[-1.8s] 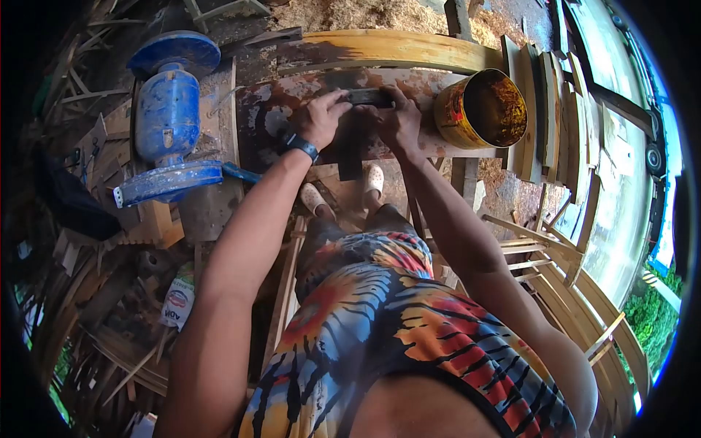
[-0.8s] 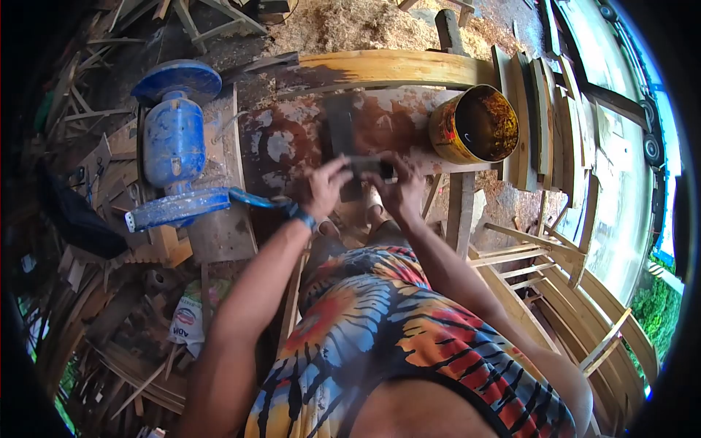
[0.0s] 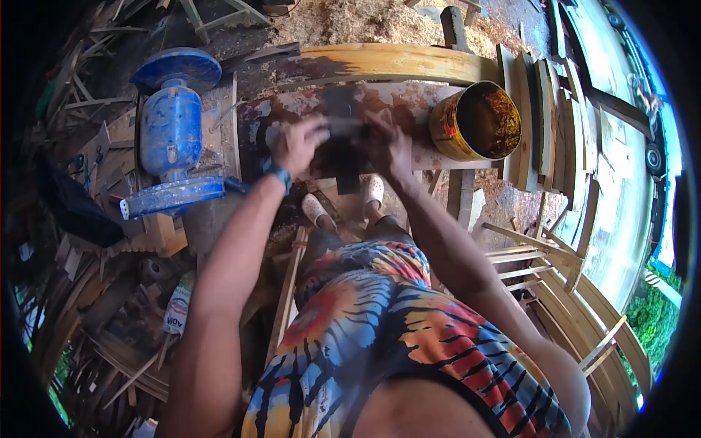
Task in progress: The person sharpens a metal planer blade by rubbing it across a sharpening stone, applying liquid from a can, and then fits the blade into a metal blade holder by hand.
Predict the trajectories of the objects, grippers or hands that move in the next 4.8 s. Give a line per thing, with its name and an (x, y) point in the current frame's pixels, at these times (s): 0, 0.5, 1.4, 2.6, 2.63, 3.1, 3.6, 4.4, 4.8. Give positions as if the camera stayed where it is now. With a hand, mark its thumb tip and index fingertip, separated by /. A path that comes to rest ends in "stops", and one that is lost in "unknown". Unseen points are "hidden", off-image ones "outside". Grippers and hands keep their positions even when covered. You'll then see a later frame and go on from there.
metal planer blade in holder: (344, 127) (338, 149) (329, 156) (322, 126) (324, 136) (333, 135) (342, 156) (347, 128) (352, 121)
left hand: (327, 138)/(324, 125) (329, 152)/(318, 136) (330, 158)/(308, 143) (323, 134)/(299, 124) (326, 143)/(303, 133) (330, 146)/(316, 135) (334, 161)/(320, 147) (332, 146)/(325, 132) (338, 136)/(332, 124)
right hand: (355, 148)/(366, 126) (350, 162)/(359, 140) (337, 166)/(346, 143) (330, 142)/(337, 120) (335, 151)/(341, 129) (344, 156)/(349, 133) (350, 168)/(359, 141) (350, 149)/(364, 118) (351, 140)/(367, 111)

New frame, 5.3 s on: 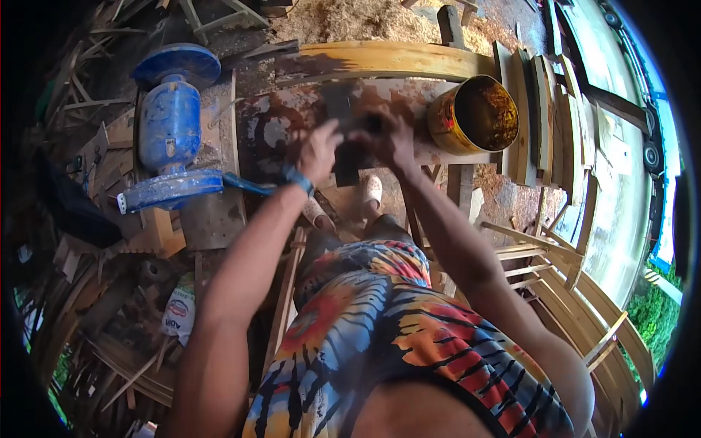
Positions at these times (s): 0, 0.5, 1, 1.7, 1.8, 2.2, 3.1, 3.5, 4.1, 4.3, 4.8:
metal planer blade in holder: (359, 126) (366, 138) (365, 140) (364, 116) (365, 143) (357, 136) (336, 131) (328, 130) (320, 123) (319, 107) (327, 130)
left hand: (342, 138)/(337, 124) (345, 142)/(344, 131) (344, 140)/(348, 129) (341, 123)/(346, 113) (341, 141)/(346, 130) (337, 134)/(340, 125) (335, 132)/(315, 115) (333, 133)/(307, 112) (327, 128)/(300, 114) (325, 114)/(300, 102) (334, 131)/(309, 121)
right hand: (352, 139)/(369, 112) (357, 143)/(374, 117) (361, 142)/(378, 123) (359, 127)/(378, 111) (361, 148)/(380, 131) (366, 145)/(378, 129) (346, 143)/(354, 121) (338, 140)/(347, 121) (333, 137)/(339, 116) (328, 123)/(334, 103) (338, 139)/(342, 119)

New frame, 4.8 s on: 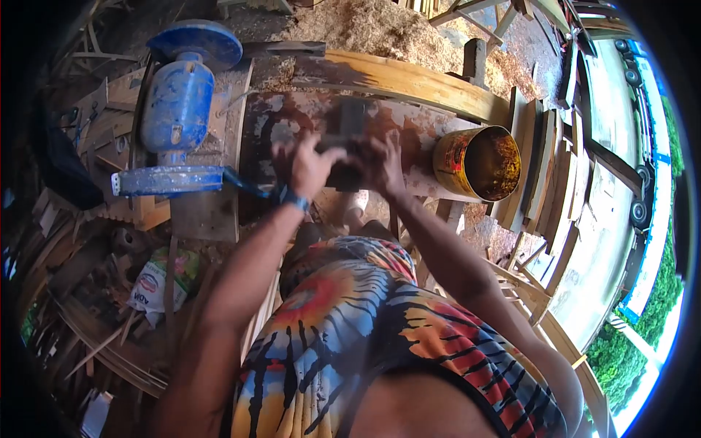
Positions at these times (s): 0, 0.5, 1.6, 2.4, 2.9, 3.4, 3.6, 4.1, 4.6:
metal planer blade in holder: (337, 146) (341, 160) (363, 109) (372, 128) (378, 114) (379, 117) (374, 155) (372, 137) (354, 116)
left hand: (344, 149)/(321, 133) (344, 163)/(322, 150) (352, 123)/(344, 111) (356, 137)/(351, 125) (361, 124)/(357, 112) (359, 123)/(357, 110) (355, 153)/(355, 139) (350, 138)/(351, 126) (336, 122)/(337, 110)
right hand: (345, 156)/(354, 137) (349, 171)/(356, 149) (364, 136)/(380, 115) (366, 145)/(386, 120) (370, 131)/(391, 113) (371, 132)/(393, 119) (367, 157)/(388, 144) (368, 150)/(386, 136) (365, 139)/(376, 124)

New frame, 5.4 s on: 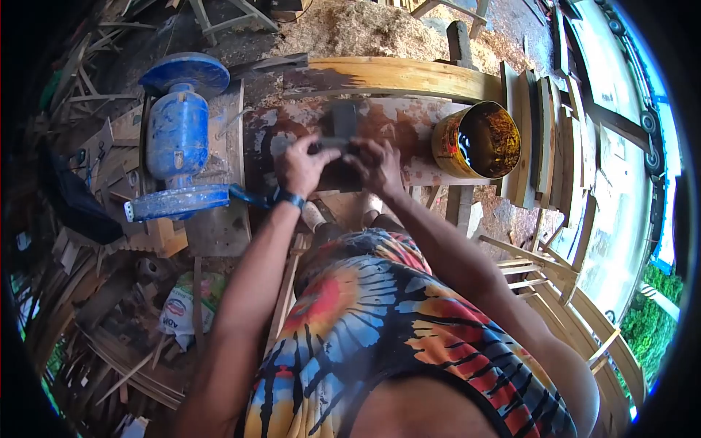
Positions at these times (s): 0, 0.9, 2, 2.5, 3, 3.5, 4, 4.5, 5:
metal planer blade in holder: (334, 146) (327, 138) (347, 115) (352, 123) (363, 149) (367, 149) (371, 142) (373, 119) (374, 159)
left hand: (333, 152)/(314, 138) (326, 142)/(308, 128) (331, 133)/(323, 119) (342, 135)/(340, 121) (345, 154)/(343, 142) (348, 154)/(348, 143) (346, 146)/(350, 135) (352, 131)/(354, 120) (335, 162)/(330, 151)
right hand: (344, 158)/(355, 138) (336, 152)/(345, 134) (360, 132)/(362, 113) (365, 130)/(372, 115) (358, 153)/(371, 129) (361, 151)/(372, 129) (364, 146)/(379, 130) (366, 131)/(382, 115) (381, 172)/(394, 149)

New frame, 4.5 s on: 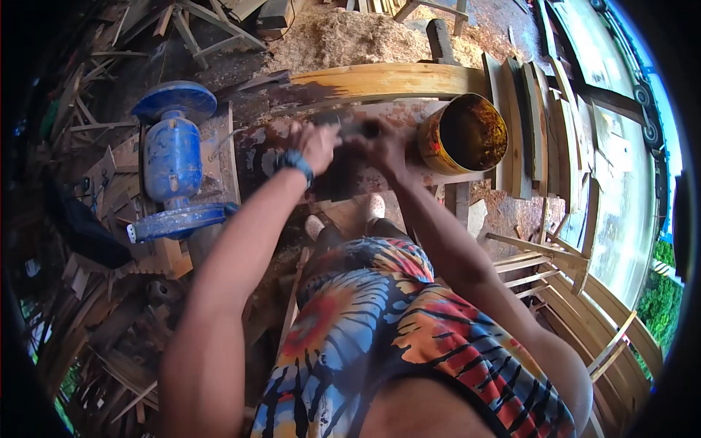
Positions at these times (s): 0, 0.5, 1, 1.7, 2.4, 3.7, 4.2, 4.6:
metal planer blade in holder: (356, 130) (358, 170) (388, 207) (390, 203) (393, 193) (391, 209) (386, 207) (392, 205)
left hand: (337, 144)/(339, 133) (321, 177)/(316, 166) (360, 216)/(363, 207) (357, 211)/(355, 205) (364, 188)/(362, 186) (371, 199)/(366, 201) (369, 193)/(360, 208) (383, 198)/(374, 196)
right hand: (350, 143)/(364, 125) (366, 182)/(376, 158) (402, 218)/(399, 190) (400, 206)/(399, 193) (405, 190)/(403, 181) (399, 211)/(399, 197) (394, 209)/(394, 195) (391, 213)/(391, 200)

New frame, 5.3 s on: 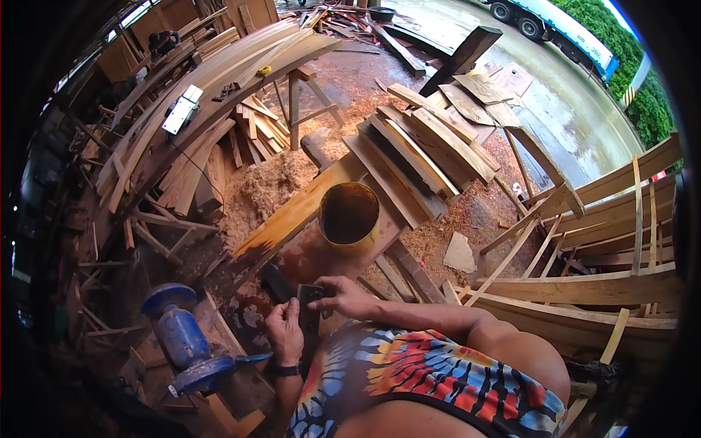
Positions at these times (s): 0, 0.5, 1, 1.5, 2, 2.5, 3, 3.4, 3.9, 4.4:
right hand: (312, 306)/(311, 298) (314, 308)/(311, 300) (313, 312)/(311, 306) (313, 314)/(312, 307) (312, 316)/(310, 309) stops

